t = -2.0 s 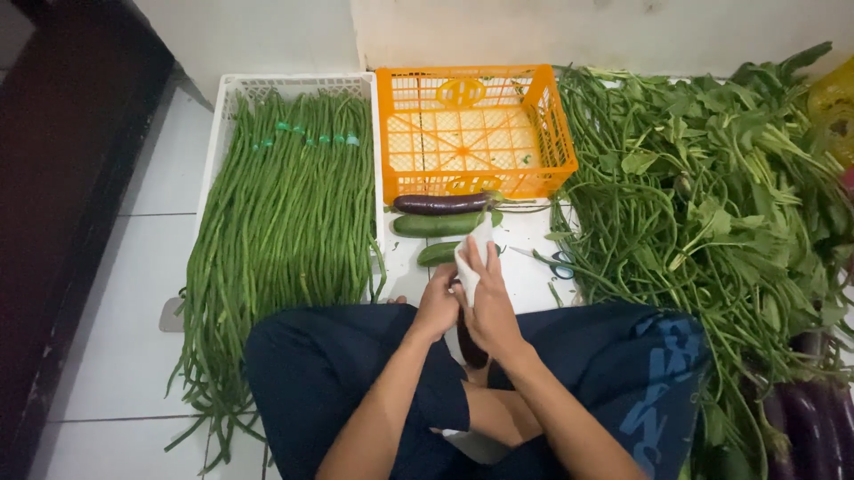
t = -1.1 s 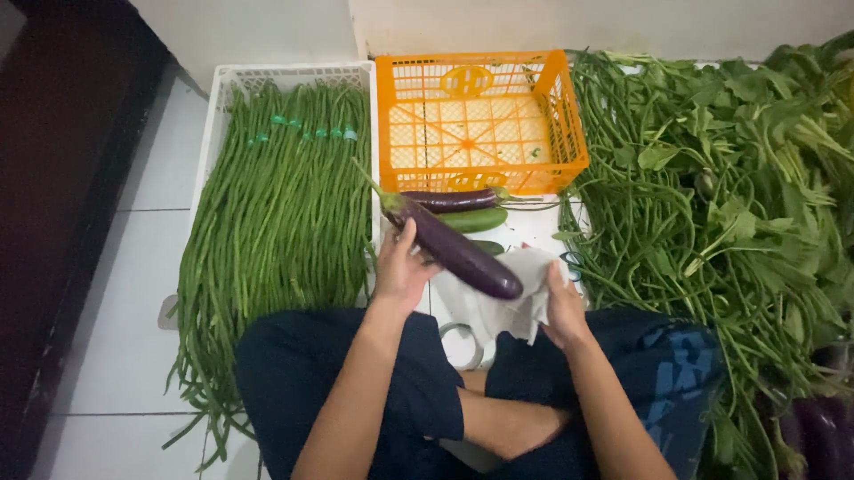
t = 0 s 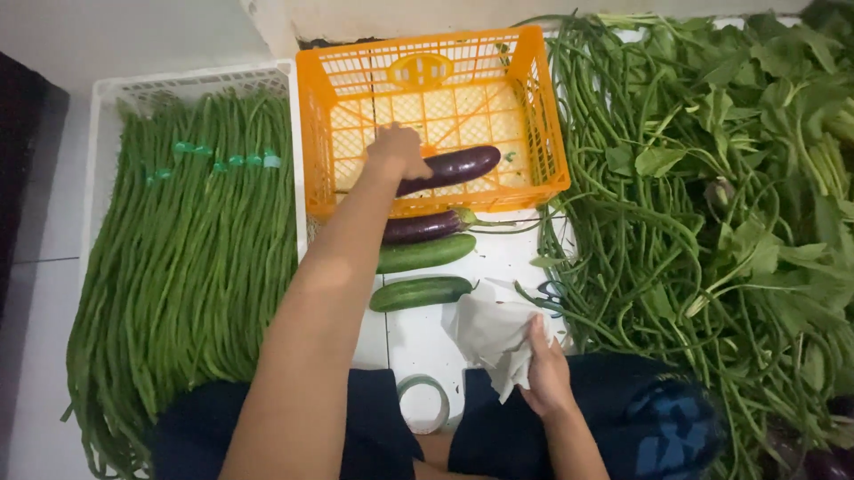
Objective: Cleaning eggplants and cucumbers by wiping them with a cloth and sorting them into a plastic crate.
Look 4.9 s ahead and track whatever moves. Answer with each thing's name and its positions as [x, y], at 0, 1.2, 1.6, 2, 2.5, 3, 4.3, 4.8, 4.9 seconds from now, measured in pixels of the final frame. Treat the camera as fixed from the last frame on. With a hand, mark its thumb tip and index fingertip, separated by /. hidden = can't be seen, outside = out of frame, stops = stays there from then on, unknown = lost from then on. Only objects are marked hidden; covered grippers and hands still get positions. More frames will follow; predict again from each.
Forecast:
dark purple eggplant: [438, 171] [433, 201] stops
dark green cucumber: [420, 292] [425, 292] [440, 352] [420, 337] [391, 329] [379, 330] [412, 357] [416, 352] [423, 366]
white cloth: [499, 339] [563, 315] [525, 302] [423, 374] [401, 375] [400, 403] [415, 330] [435, 336] [430, 321]
left hand: [425, 178]/[412, 157] [414, 293]/[428, 268] [447, 349]/[438, 307] [424, 337]/[424, 300] [402, 328]/[408, 301] [383, 310]/[399, 304] [416, 328]/[413, 294] [423, 338]/[420, 303] [428, 344]/[429, 309]
right hand: [542, 321]/[518, 321] [644, 317]/[592, 280] [534, 314]/[523, 311] [423, 417]/[434, 336] [399, 428]/[393, 366] [403, 453]/[387, 389] [430, 361]/[416, 311] [443, 371]/[438, 313] [450, 354]/[430, 300]

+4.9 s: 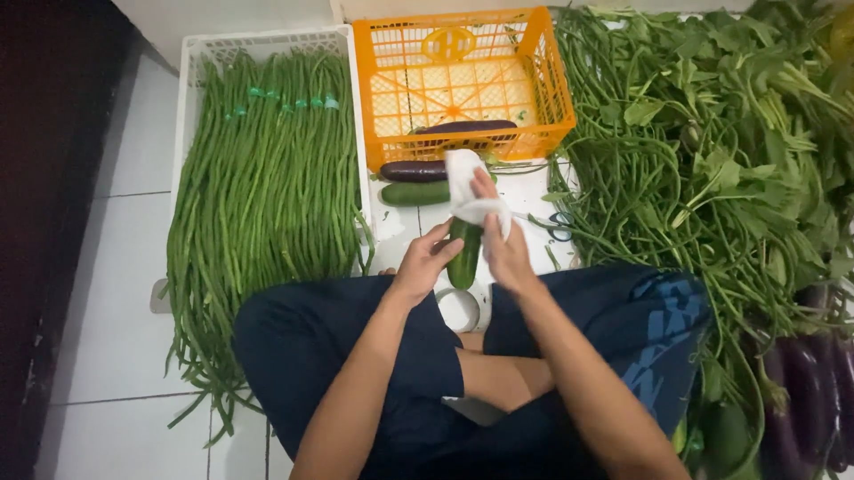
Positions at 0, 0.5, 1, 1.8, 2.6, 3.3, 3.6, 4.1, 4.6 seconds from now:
dark green cucumber: [466, 236] [436, 212] [441, 222] [447, 232] [466, 238] [434, 210] [465, 243] [444, 222] [468, 250]
white cloth: [474, 193] [459, 239] [466, 279] [454, 213] [493, 243] [476, 252] [460, 205] [469, 248] [476, 212]
left hand: [462, 243]/[461, 218] [426, 219]/[424, 198] [447, 227]/[434, 203] [462, 249]/[458, 234] [465, 244]/[456, 219] [433, 223]/[423, 200] [464, 251]/[467, 228] [446, 226]/[439, 208] [467, 244]/[459, 228]
right hand: [491, 212]/[472, 182] [470, 255]/[460, 277] [510, 246]/[481, 246] [457, 240]/[447, 206] [499, 231]/[478, 243] [474, 269]/[466, 241] [465, 225]/[459, 191] [474, 260]/[464, 233] [479, 222]/[478, 196]

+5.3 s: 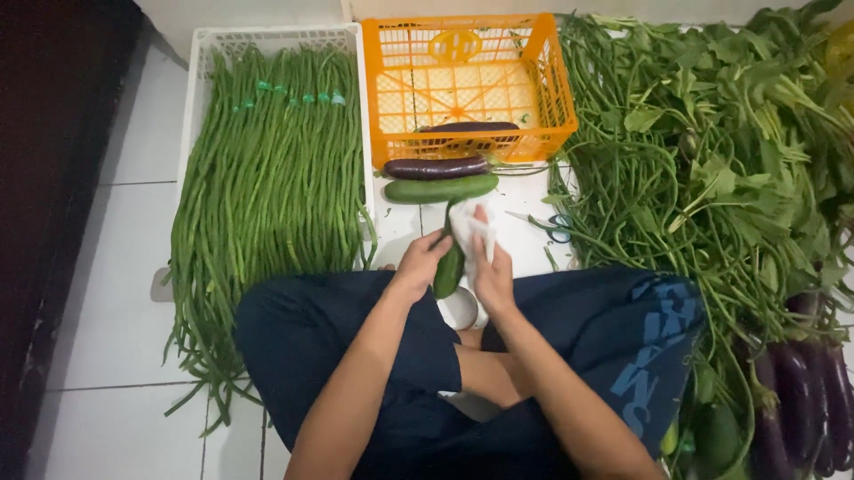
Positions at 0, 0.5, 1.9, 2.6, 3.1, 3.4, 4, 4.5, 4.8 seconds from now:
dark green cucumber: [452, 251] [465, 256] [440, 215] [439, 210] [450, 97] [450, 117] [452, 126] stops
white cloth: [474, 232] [484, 220] [483, 235] [484, 256] [534, 237] [546, 238] [537, 240] stops
left hand: [453, 236]/[451, 231] [474, 268]/[465, 242] [448, 231]/[432, 213] [447, 226]/[435, 208] [446, 116]/[448, 77] [446, 129]/[450, 117] [450, 122]/[459, 113] [482, 98]/[488, 92] [427, 182]/[440, 162]
right hand: [475, 222]/[463, 239] [491, 215]/[477, 208] [467, 252]/[465, 220] [521, 234]/[510, 236] [562, 232]/[547, 226] [575, 235]/[559, 230] [574, 240]/[558, 231] [574, 241]/[559, 232] [568, 235]/[554, 231]

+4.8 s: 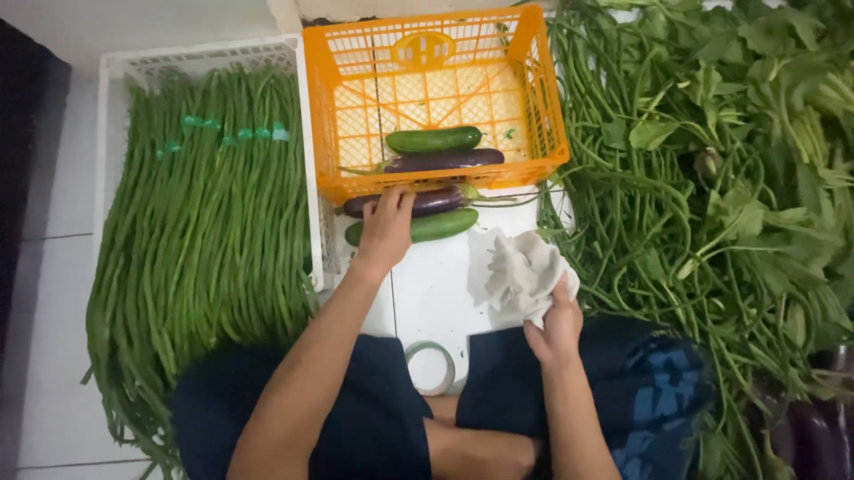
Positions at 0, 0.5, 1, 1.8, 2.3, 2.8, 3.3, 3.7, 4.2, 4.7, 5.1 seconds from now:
long-stemmed purple eggplant: [411, 204] [421, 214] [425, 245] [419, 280] [423, 303] [437, 307] [402, 272] [410, 316] [422, 316] [372, 306] [396, 294]
white cloth: [528, 276] [527, 292] [561, 283] [425, 326] [422, 285] [445, 290] [405, 367] [391, 331] [424, 299] [421, 360] [449, 349]
left hand: [399, 221]/[414, 197] [410, 222]/[410, 208] [427, 251]/[410, 245] [412, 308]/[417, 291] [417, 320]/[422, 303] [430, 325]/[434, 304] [388, 301]/[389, 275] [396, 320]/[412, 303] [422, 331]/[430, 310] [365, 309]/[364, 285] [397, 310]/[374, 270]
right hand: [564, 276]/[549, 266] [568, 292]/[548, 277] [608, 290]/[580, 265] [424, 368]/[408, 338] [417, 323]/[410, 281] [443, 319]/[439, 277] [411, 399]/[402, 351] [423, 401]/[399, 318] [421, 335]/[435, 282] [438, 372]/[427, 334] [493, 321]/[480, 317]

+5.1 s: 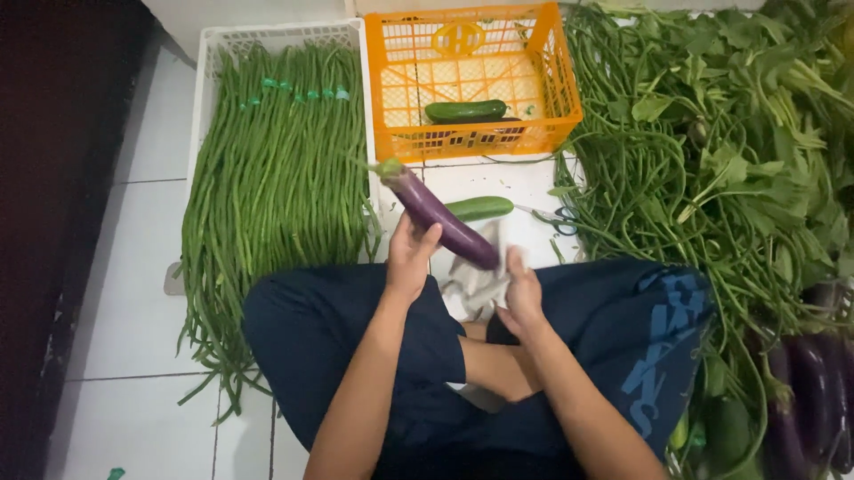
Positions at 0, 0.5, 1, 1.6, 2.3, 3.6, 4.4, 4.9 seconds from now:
long-stemmed purple eggplant: [439, 219] [445, 221] [433, 223] [440, 229] [432, 219] [440, 228] [435, 221] [482, 263]
white cloth: [478, 280] [458, 205] [472, 269] [471, 273] [455, 266] [442, 219] [481, 283] [496, 181]
left hand: [441, 228]/[421, 199] [458, 252]/[456, 221] [437, 223]/[415, 194] [446, 226]/[428, 199] [428, 223]/[417, 200] [429, 228]/[423, 212] [416, 212]/[412, 195] [474, 247]/[473, 219]
right hand: [519, 252]/[505, 255] [459, 226]/[450, 192] [489, 251]/[471, 244] [469, 259]/[471, 257] [463, 274]/[461, 261] [454, 229]/[452, 224] [501, 264]/[492, 261] [493, 185]/[506, 176]

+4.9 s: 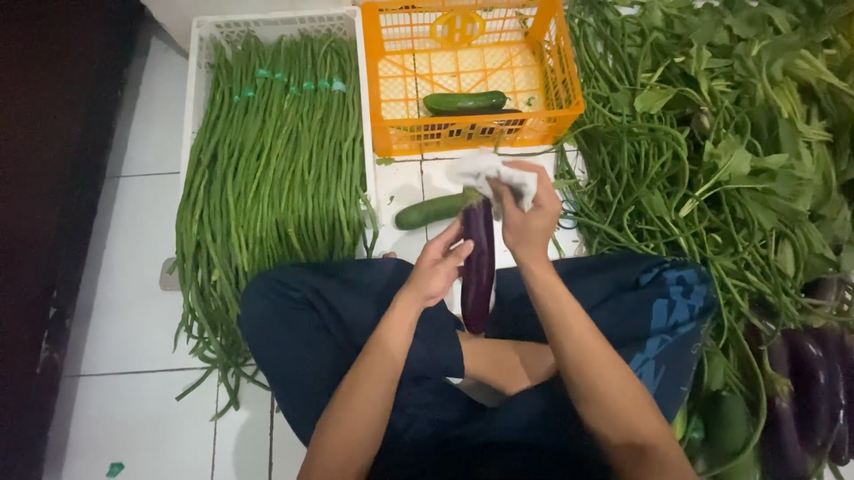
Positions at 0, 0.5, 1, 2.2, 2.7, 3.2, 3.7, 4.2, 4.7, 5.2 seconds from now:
long-stemmed purple eggplant: [478, 259] [449, 230] [427, 216] [421, 222] [450, 245] [427, 229] [473, 256] [443, 224] [441, 190] [468, 79]
white cloth: [491, 176] [463, 267] [458, 265] [457, 268] [455, 197] [459, 289] [486, 207] [462, 230] [505, 271] [504, 261]
left hand: [470, 243]/[469, 214] [440, 222]/[434, 194] [408, 206]/[395, 190] [390, 206]/[393, 194] [444, 222]/[441, 206] [405, 203]/[407, 194] [476, 251]/[473, 222] [438, 218]/[428, 191] [410, 156]/[425, 147] [459, 96]/[448, 45]
right hand: [488, 179]/[501, 170] [479, 269]/[473, 259] [474, 272]/[470, 261] [469, 276]/[470, 264] [460, 205]/[471, 194] [465, 263]/[464, 262] [491, 207]/[501, 198] [473, 242]/[469, 234] [497, 261]/[503, 252] [503, 260]/[507, 256]

